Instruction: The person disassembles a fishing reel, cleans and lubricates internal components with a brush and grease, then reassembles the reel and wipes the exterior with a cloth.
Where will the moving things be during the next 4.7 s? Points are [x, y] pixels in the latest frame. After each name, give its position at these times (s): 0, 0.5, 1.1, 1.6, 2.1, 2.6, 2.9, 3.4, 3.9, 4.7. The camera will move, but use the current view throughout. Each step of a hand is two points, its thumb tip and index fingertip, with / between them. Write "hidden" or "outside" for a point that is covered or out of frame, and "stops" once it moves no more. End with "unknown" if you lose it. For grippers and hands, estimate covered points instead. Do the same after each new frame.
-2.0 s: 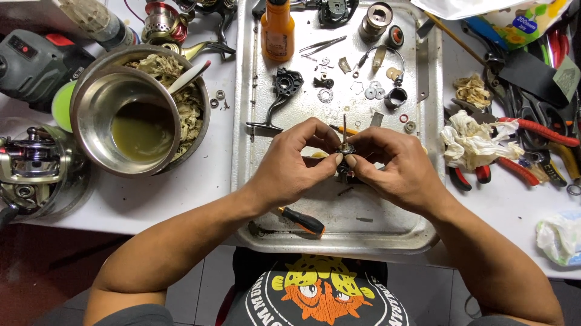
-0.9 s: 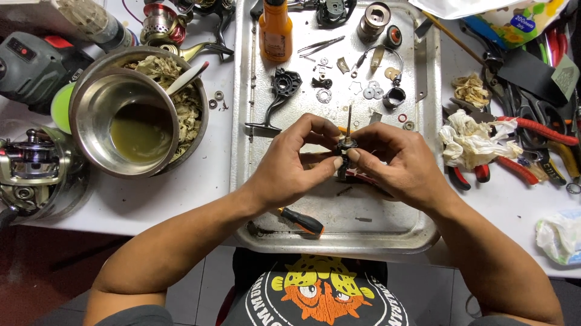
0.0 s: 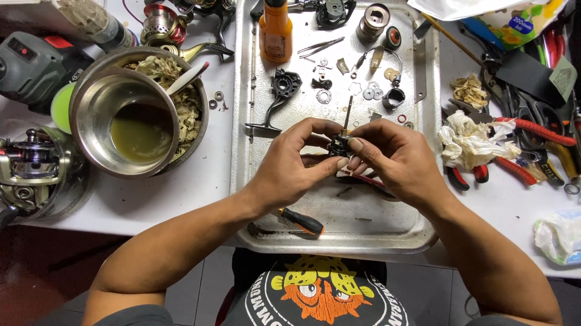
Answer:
black reel gearbox with metal shaft: [340, 147] [330, 159] [323, 164] [321, 162] [322, 163] [322, 163] [323, 164] [322, 161] [321, 161] [323, 167]
crumpled white tissue: [475, 142] [475, 142] [475, 142] [475, 142] [475, 142] [475, 142] [475, 142] [475, 142] [475, 142] [462, 143]
left hand: [344, 161]/[341, 128] [330, 159]/[338, 127] [343, 172]/[345, 123] [341, 171]/[342, 118] [341, 172]/[342, 118] [342, 172]/[344, 118] [341, 173]/[343, 118] [342, 171]/[343, 118] [341, 169]/[342, 116] [332, 135]/[342, 122]
right hand: [352, 143]/[347, 135] [365, 155]/[363, 132] [352, 162]/[352, 163] [353, 168]/[353, 162] [350, 170]/[355, 168] [352, 168]/[359, 170] [352, 164]/[359, 172] [353, 167]/[355, 168] [355, 168]/[355, 165] [472, 151]/[476, 135]

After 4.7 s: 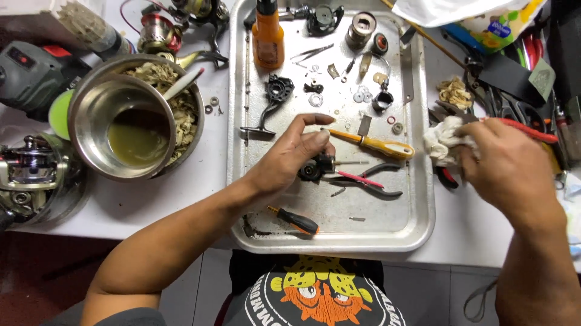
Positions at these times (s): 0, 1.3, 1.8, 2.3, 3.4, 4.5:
black reel gearbox with metal shaft: [316, 166] [292, 134] [292, 128] [291, 130] [325, 138] [282, 92]
crumpled white tissue: [448, 141] [456, 89] [463, 103] [467, 112] stops
left hand: [324, 134]/[334, 123] [292, 115]/[308, 97] [281, 108]/[301, 88] [288, 112]/[295, 89] [312, 123]/[315, 113] [262, 83]/[268, 71]
right hand: [458, 149]/[461, 134] [474, 85]/[488, 70] [430, 103]/[456, 77] [284, 160]/[312, 140] [324, 156]/[336, 134] [412, 92]/[420, 91]

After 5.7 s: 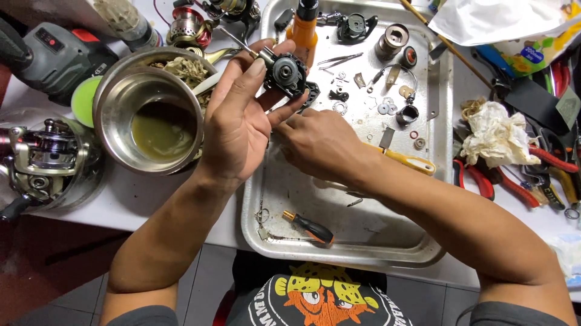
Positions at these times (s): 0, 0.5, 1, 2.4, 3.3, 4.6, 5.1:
black reel gearbox with metal shaft: [284, 72] [288, 81] [312, 128] hidden [318, 145] stops
black reel housing with mounting foot: [307, 96] [327, 101] [403, 119] [326, 134] [355, 133] [352, 244] [378, 185]
crumpled white tissue: [496, 136] [496, 136] [496, 136] [496, 136] [413, 160] [390, 221] [398, 183]
left hand: [259, 69]/[271, 45] [267, 74]/[270, 53] [338, 134]/[322, 118] [350, 137]/[386, 138] [380, 166]/[388, 142] [366, 235]/[382, 239] [372, 165]/[366, 171]
right hand: [284, 141]/[282, 128] [312, 146]/[312, 137] [455, 138]/[448, 126] [362, 188]/[366, 159] [418, 159]/[429, 142] [401, 220]/[402, 203] [400, 174]/[407, 173]

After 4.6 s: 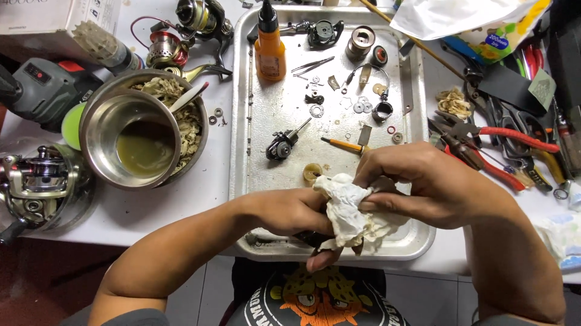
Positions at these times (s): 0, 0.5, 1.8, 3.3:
black reel housing with mounting foot: [318, 237] [333, 178] [342, 175] [350, 189]
crumpled white tissue: [354, 213] [370, 176] [390, 182] [373, 175]
left hand: [338, 229]/[357, 233] [331, 160]/[332, 167] [322, 144]/[342, 142] [334, 170]/[340, 128]
right hand: [362, 210]/[364, 194] [372, 168]/[379, 166] [396, 174]/[378, 171] [399, 176]/[384, 162]

